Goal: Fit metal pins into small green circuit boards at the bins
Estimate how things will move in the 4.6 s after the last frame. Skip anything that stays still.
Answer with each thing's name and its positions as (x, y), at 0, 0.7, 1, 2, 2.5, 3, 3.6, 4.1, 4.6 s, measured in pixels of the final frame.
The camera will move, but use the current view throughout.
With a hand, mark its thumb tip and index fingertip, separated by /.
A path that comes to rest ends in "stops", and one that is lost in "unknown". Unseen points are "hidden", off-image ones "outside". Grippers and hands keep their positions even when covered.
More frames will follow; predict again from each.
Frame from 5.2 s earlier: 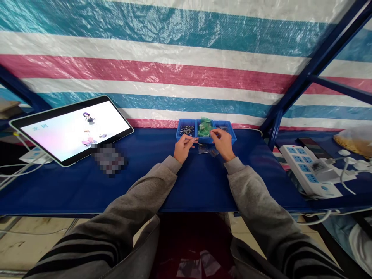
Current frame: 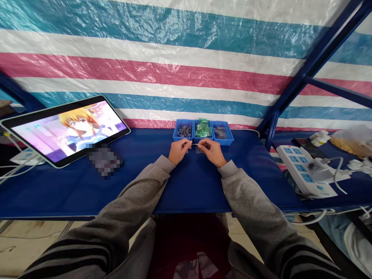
thin metal pins: (195, 144) (195, 143) (196, 143) (197, 143) (198, 145) (197, 143) (198, 143) (196, 144) (207, 146)
left hand: (192, 142)/(191, 149) (194, 143)/(193, 145) (194, 143)/(193, 145) (196, 142)/(196, 142) (197, 145)/(197, 142) (196, 143)/(194, 141) (195, 142)/(195, 140) (196, 143)/(195, 141) (191, 131)/(190, 127)
right hand: (197, 145)/(198, 147) (198, 143)/(198, 147) (198, 143)/(198, 146) (198, 143)/(196, 146) (200, 142)/(199, 144) (199, 142)/(200, 147) (202, 140)/(200, 144) (198, 144)/(199, 147) (208, 145)/(208, 146)

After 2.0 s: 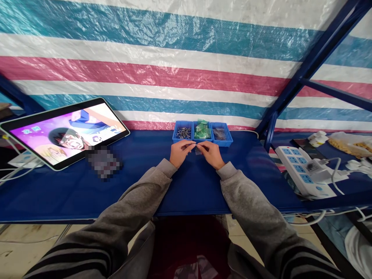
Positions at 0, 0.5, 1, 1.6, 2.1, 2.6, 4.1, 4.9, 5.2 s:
thin metal pins: (196, 145) (197, 146) (196, 145) (197, 145) (195, 146) (206, 147) hidden hidden hidden
left hand: (195, 144)/(195, 144) (197, 146)/(196, 144) (195, 144)/(193, 143) (194, 143)/(195, 142) (195, 144)/(195, 143) (190, 132)/(190, 128) (197, 143)/(192, 140) (194, 144)/(192, 140) (192, 139)/(194, 140)
right hand: (197, 145)/(196, 147) (200, 144)/(198, 146) (198, 143)/(199, 149) (201, 141)/(199, 145) (197, 145)/(198, 148) (207, 147)/(208, 148) (199, 146)/(196, 141) (199, 146)/(195, 141) (197, 141)/(194, 141)

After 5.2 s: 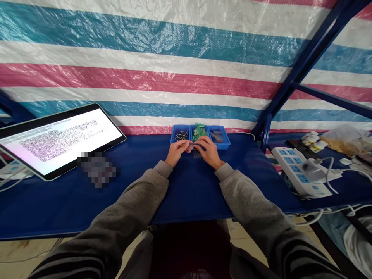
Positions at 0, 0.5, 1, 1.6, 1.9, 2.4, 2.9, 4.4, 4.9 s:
small clear plastic bag: (191, 146) (194, 145) (193, 151) (205, 138) hidden hidden hidden hidden hidden
left hand: (190, 143)/(192, 144) (193, 148)/(190, 144) (193, 149)/(191, 150) (187, 143)/(187, 148) (197, 158)/(199, 156) (195, 162)/(197, 162) (194, 151)/(192, 149) (191, 147)/(192, 146) (192, 149)/(191, 145)
right hand: (196, 145)/(193, 145) (199, 146)/(194, 144) (196, 149)/(193, 147) (207, 138)/(206, 143) (210, 139)/(210, 136) (202, 152)/(200, 153) (195, 149)/(196, 152) (196, 150)/(193, 150) (197, 150)/(193, 148)

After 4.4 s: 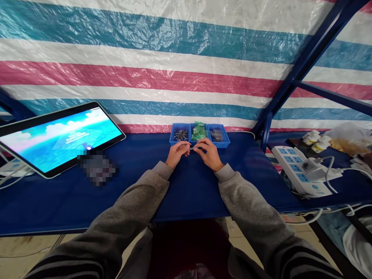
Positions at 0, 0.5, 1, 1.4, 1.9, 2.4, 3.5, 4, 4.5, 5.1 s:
small clear plastic bag: (192, 148) (193, 150) (192, 152) (213, 135) hidden hidden hidden hidden hidden hidden
left hand: (190, 146)/(191, 145) (191, 148)/(190, 144) (190, 148)/(189, 146) (186, 147)/(186, 148) (187, 153)/(187, 155) (190, 147)/(189, 149) (191, 148)/(190, 147) (190, 147)/(190, 151) (189, 145)/(189, 152) (192, 148)/(191, 148)
right hand: (195, 148)/(192, 148) (196, 148)/(192, 146) (192, 152)/(193, 151) (212, 134)/(214, 129) (202, 143)/(200, 141) (197, 146)/(197, 149) stops

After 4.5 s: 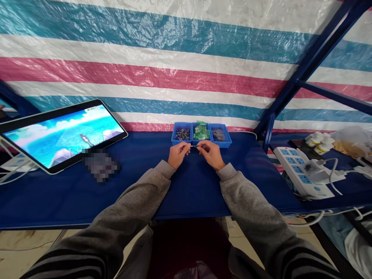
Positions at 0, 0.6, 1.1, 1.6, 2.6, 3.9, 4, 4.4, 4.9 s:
left hand: (191, 144)/(190, 151) (194, 147)/(192, 147) (195, 148)/(193, 148) (192, 145)/(191, 152) (193, 147)/(192, 147) (193, 146)/(191, 151) (193, 146)/(192, 151) (191, 145)/(191, 145) (190, 144)/(194, 142)

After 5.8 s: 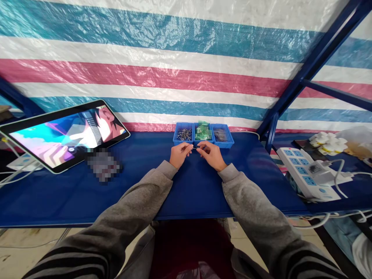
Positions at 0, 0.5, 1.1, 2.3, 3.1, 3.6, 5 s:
left hand: (194, 145)/(192, 151) (195, 147)/(194, 146) (195, 147)/(194, 143) (192, 147)/(194, 145) (195, 147)/(194, 148) stops

